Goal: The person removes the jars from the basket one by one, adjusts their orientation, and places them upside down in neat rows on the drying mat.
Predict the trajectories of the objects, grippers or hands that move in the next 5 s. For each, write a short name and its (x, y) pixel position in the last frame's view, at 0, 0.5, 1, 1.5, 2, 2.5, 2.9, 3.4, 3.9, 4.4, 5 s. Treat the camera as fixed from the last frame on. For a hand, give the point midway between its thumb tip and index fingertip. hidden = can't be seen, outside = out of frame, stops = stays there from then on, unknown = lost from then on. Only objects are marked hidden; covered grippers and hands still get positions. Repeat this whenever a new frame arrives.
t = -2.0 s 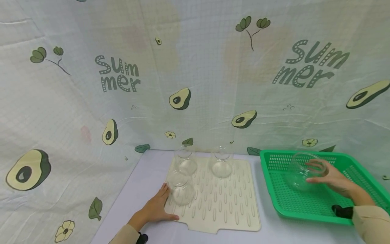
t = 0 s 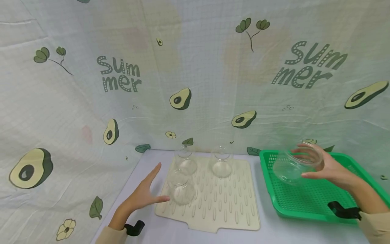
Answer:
clear plastic jar: (297, 164) (286, 163) (277, 166) (267, 171) (252, 178) (242, 180) (242, 182) (244, 184) (242, 187) (242, 188) (239, 182)
left hand: (164, 182) (175, 174) (187, 171) (201, 168) (224, 171) (243, 176) (249, 180) (251, 184) (250, 190) (248, 191) (241, 181)
right hand: (305, 159) (293, 159) (282, 164) (272, 170) (258, 179) (248, 182) (245, 185) (243, 187) (241, 191) (240, 191) (247, 183)

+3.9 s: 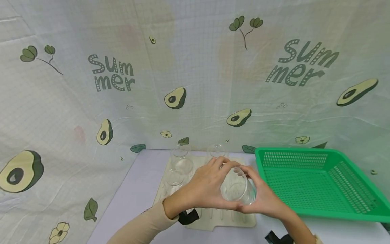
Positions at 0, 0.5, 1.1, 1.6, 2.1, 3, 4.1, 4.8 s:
clear plastic jar: (238, 185) (237, 186) (234, 180) (230, 168) (232, 161) (237, 162) (240, 162) (244, 163)
left hand: (245, 188) (243, 190) (237, 180) (229, 166) (223, 156) (223, 156) (225, 156) (216, 153)
right hand: (236, 189) (235, 189) (242, 182) (253, 173) (254, 167) (251, 164) (253, 160) (258, 159)

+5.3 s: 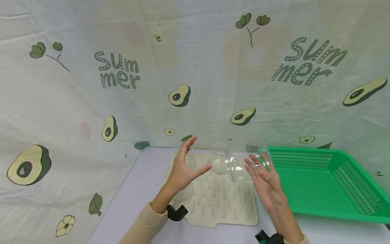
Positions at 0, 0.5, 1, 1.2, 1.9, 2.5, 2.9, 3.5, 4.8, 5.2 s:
clear plastic jar: (249, 165) (247, 166) (244, 167) (244, 168) (242, 169) (242, 169) (240, 170) (237, 172) (226, 180) (224, 183)
left hand: (204, 152) (183, 156) (171, 167) (169, 174) (169, 188) (173, 197) (174, 200) unknown
right hand: (263, 161) (260, 164) (259, 167) (260, 168) (259, 168) (258, 168) (254, 168) (246, 170) (232, 177) (229, 180)

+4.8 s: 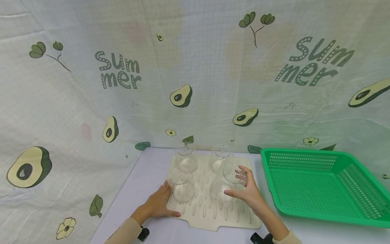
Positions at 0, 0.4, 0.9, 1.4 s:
right hand: (235, 179) (232, 182) (229, 185) unknown

